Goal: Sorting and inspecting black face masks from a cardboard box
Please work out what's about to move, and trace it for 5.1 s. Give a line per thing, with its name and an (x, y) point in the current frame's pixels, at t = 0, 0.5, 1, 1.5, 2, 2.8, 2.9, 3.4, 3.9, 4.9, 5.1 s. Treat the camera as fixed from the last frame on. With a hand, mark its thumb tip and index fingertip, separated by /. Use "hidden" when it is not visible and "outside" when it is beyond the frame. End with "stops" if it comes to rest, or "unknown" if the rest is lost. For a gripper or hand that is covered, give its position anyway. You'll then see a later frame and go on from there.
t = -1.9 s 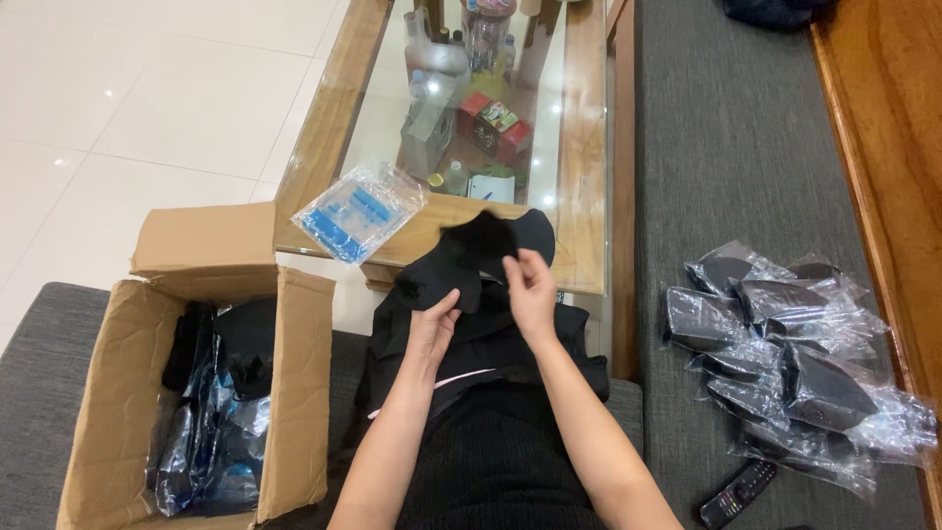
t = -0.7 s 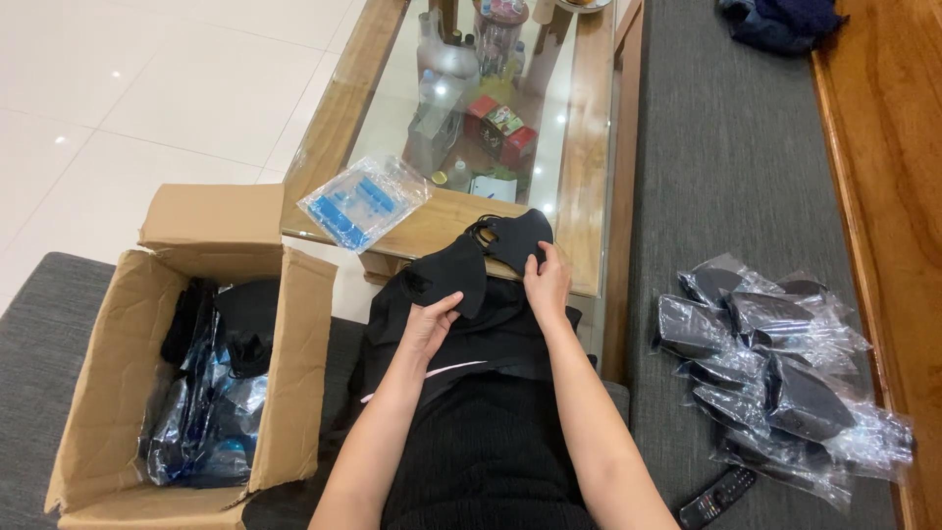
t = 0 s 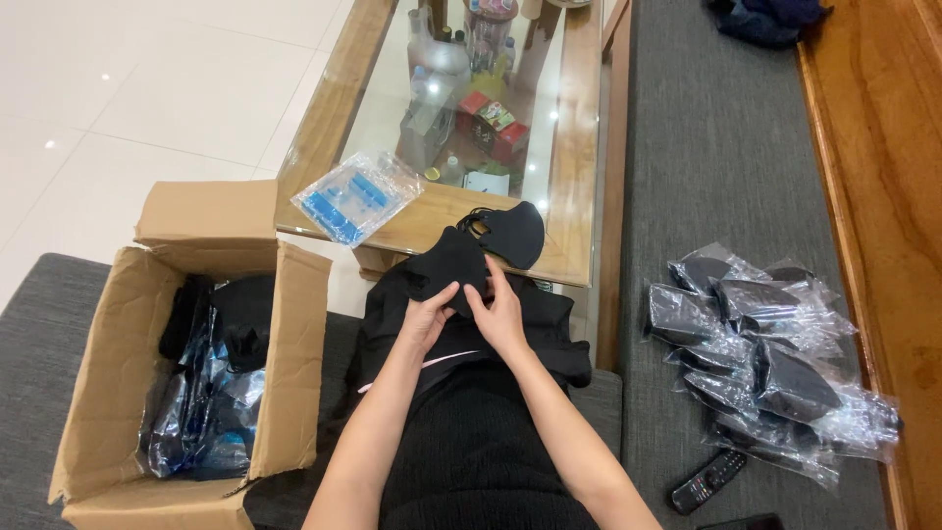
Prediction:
stack of black face masks: (449, 268) (449, 281) (447, 283) (446, 280) (437, 284) (438, 283) (437, 284) (430, 272) (437, 279) (447, 285) (445, 286)
black face mask: hidden hidden hidden hidden (465, 267) (467, 264) (466, 263) (491, 222) (509, 236) (519, 234) (519, 234)
left hand: (458, 287)/(439, 266) (468, 301)/(453, 279) (472, 299)/(455, 279) (469, 297)/(452, 277) (464, 294)/(449, 276) (463, 297)/(448, 275) (465, 298)/(448, 271) (446, 292)/(427, 270) (453, 297)/(432, 272) (474, 304)/(452, 276) (475, 304)/(454, 278)
right hand: (465, 289)/(485, 257) (474, 269)/(485, 233) (476, 265)/(480, 259) (477, 277)/(477, 270) (474, 286)/(474, 278) (472, 288)/(468, 280) (473, 287)/(466, 281) (511, 242)/(512, 236) (529, 251)/(535, 248) (474, 270)/(479, 240) (473, 269)/(474, 257)

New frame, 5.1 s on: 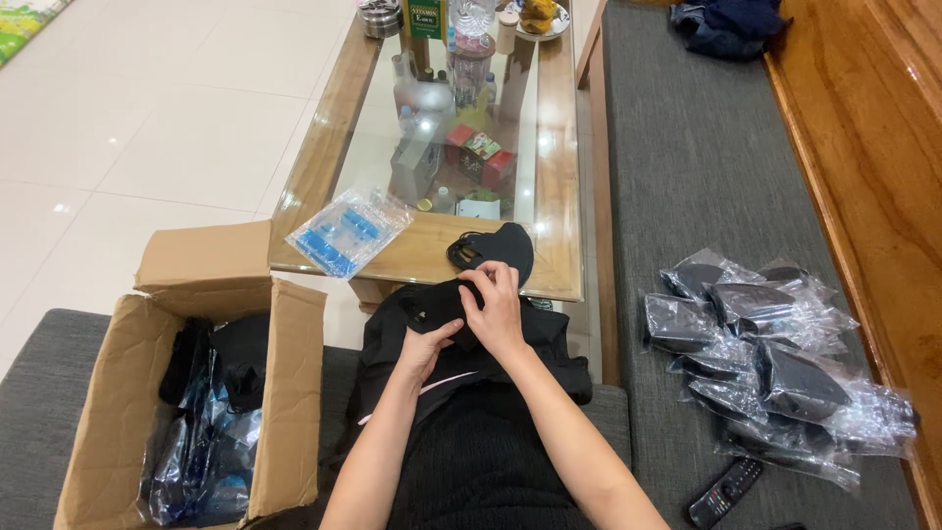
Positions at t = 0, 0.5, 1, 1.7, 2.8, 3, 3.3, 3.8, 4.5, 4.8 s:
stack of black face masks: (437, 306) (428, 306) (434, 308) (433, 303) (434, 305) (434, 306) (422, 306) (423, 307) (420, 298) (426, 299)
black face mask: hidden (448, 285) (446, 279) (498, 255) (498, 251) (498, 251) (498, 251) (498, 251) hidden hidden
black face mask: hidden hidden hidden hidden hidden hidden (441, 288) (437, 289) (493, 253) (493, 253)
left hand: (468, 322)/(446, 298) (455, 314)/(436, 295) (454, 314)/(431, 291) (449, 317)/(427, 297) (458, 317)/(437, 298) (462, 318)/(441, 299) (451, 311)/(433, 298) (457, 318)/(434, 292) (440, 312)/(418, 294) (446, 315)/(423, 295)
right hand: (461, 286)/(461, 275) (457, 308)/(458, 296) (469, 280)/(468, 272) (516, 266)/(526, 261) (461, 289)/(459, 264) (460, 289)/(462, 278) (453, 307)/(455, 294) (460, 297)/(461, 291) (515, 260)/(517, 259) (511, 262)/(524, 251)

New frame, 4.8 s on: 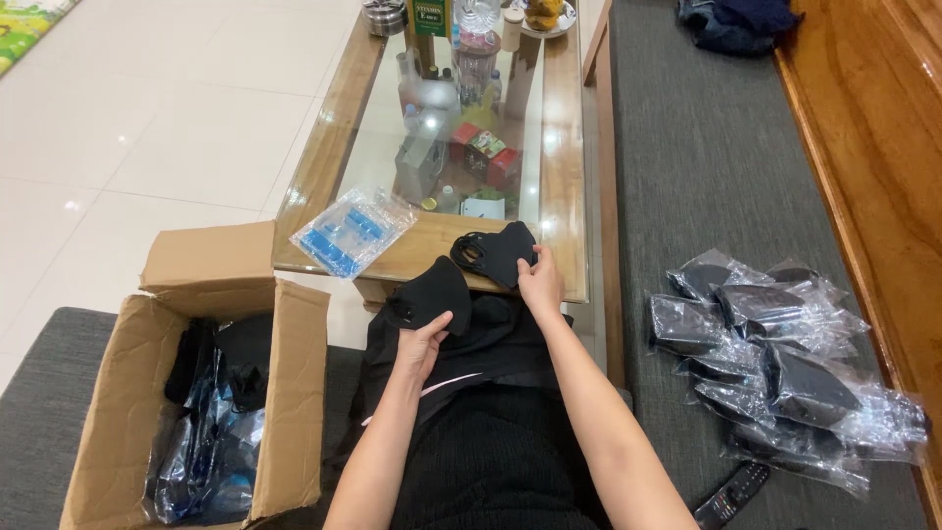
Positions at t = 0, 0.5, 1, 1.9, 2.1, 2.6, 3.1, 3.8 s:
black face mask: hidden hidden hidden (451, 281) (450, 276) (504, 252) stops
left hand: (454, 314)/(431, 293) (461, 312)/(438, 290) (470, 318)/(449, 298) (460, 316)/(438, 292) (453, 312)/(430, 291) (453, 315)/(429, 292) (457, 315)/(434, 292) (474, 323)/(452, 302)
right hand: (520, 260)/(533, 250) (478, 275)/(484, 255) (462, 284)/(460, 268) (470, 293)/(465, 286) (481, 275)/(482, 267) (522, 268)/(534, 255) (512, 272)/(518, 254) (470, 283)/(467, 270)

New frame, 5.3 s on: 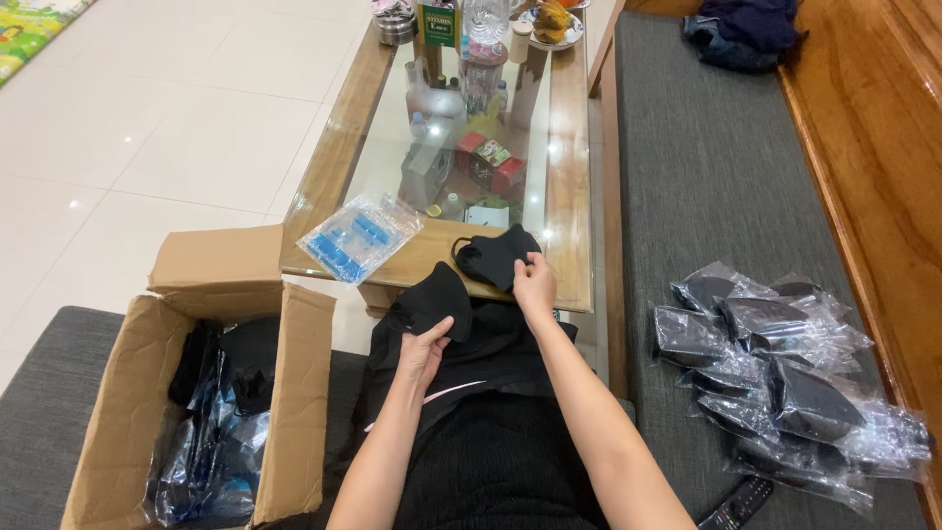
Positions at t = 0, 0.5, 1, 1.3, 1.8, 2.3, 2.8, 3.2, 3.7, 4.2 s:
black face mask: hidden hidden hidden hidden hidden (458, 291) (451, 293) (465, 271) (507, 261) (512, 260)
left hand: (455, 318)/(435, 299) (456, 320)/(435, 297) (470, 327)/(449, 300) (473, 329)/(452, 301) (474, 329)/(453, 303) (469, 323)/(451, 302) stops
right hand: (518, 262)/(522, 258) (519, 265)/(533, 250) (461, 291)/(463, 265) (464, 291)/(465, 271) (470, 290)/(467, 284) (469, 308)/(470, 298) (465, 312)/(463, 302) (489, 277)/(488, 270) (521, 271)/(531, 258) (497, 279)/(499, 264)

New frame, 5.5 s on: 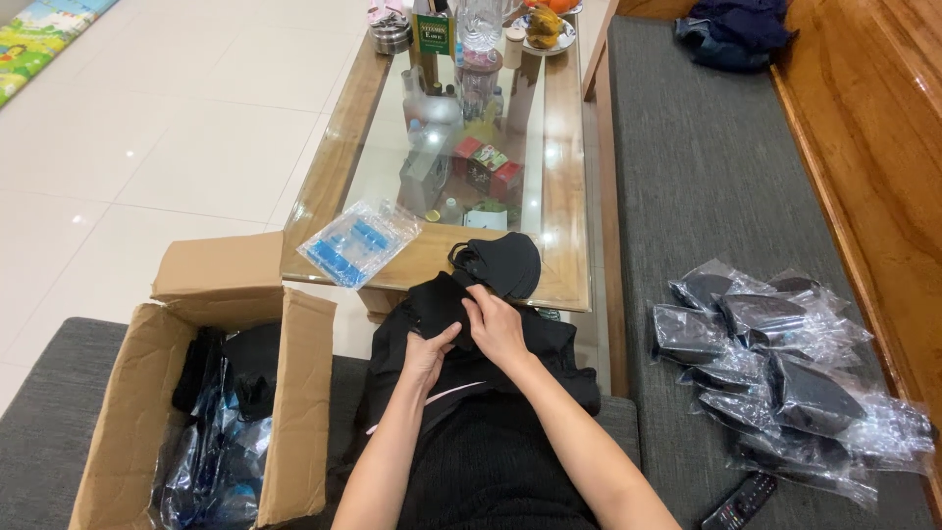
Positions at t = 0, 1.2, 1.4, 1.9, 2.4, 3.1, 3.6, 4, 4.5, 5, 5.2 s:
black face mask: (440, 296) (498, 259) (505, 261) (505, 261) (505, 261) hidden hidden hidden hidden hidden hidden
black face mask: hidden hidden hidden hidden (444, 294) (490, 246) (499, 261) stops
right hand: (466, 300)/(465, 291) (499, 275)/(507, 256) (466, 305)/(468, 284) (459, 300)/(458, 276) (456, 315)/(453, 308) (507, 259)/(509, 255) (513, 266)/(523, 259) (469, 299)/(482, 271) (463, 297)/(459, 281) (464, 317)/(465, 309) (470, 308)/(469, 299)

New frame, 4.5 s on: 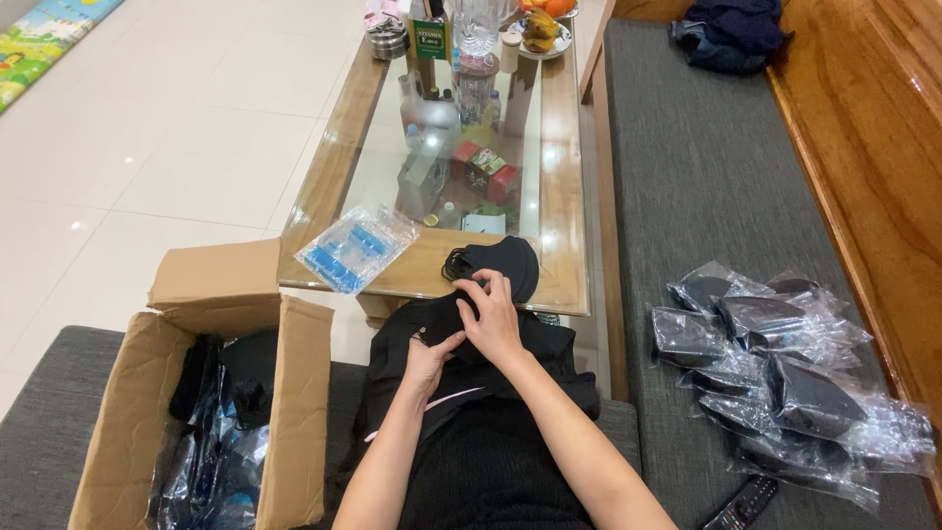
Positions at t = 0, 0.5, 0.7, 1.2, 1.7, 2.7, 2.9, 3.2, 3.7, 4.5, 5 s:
black face mask: hidden (445, 299) (440, 300) (490, 261) (497, 265) (502, 263) (502, 263) (502, 263) (502, 263) hidden hidden
black face mask: hidden hidden hidden hidden hidden hidden hidden hidden (437, 300) (498, 267) (501, 266)
left hand: (470, 328)/(455, 316) (461, 324)/(447, 308) (463, 329)/(448, 311) (446, 322)/(429, 306) (455, 324)/(436, 307) (471, 328)/(454, 313) (471, 328)/(455, 316) (470, 328)/(454, 314) (459, 325)/(444, 308) (450, 323)/(431, 306) (451, 322)/(437, 307)
right hand: (461, 300)/(457, 283) (461, 320)/(462, 312) (468, 310)/(467, 302) (504, 271)/(512, 262) (508, 277)/(515, 261) (460, 296)/(460, 273) (461, 296)/(461, 278) (459, 298)/(461, 292) (464, 321)/(463, 318) (513, 284)/(518, 278) (513, 287)/(520, 269)

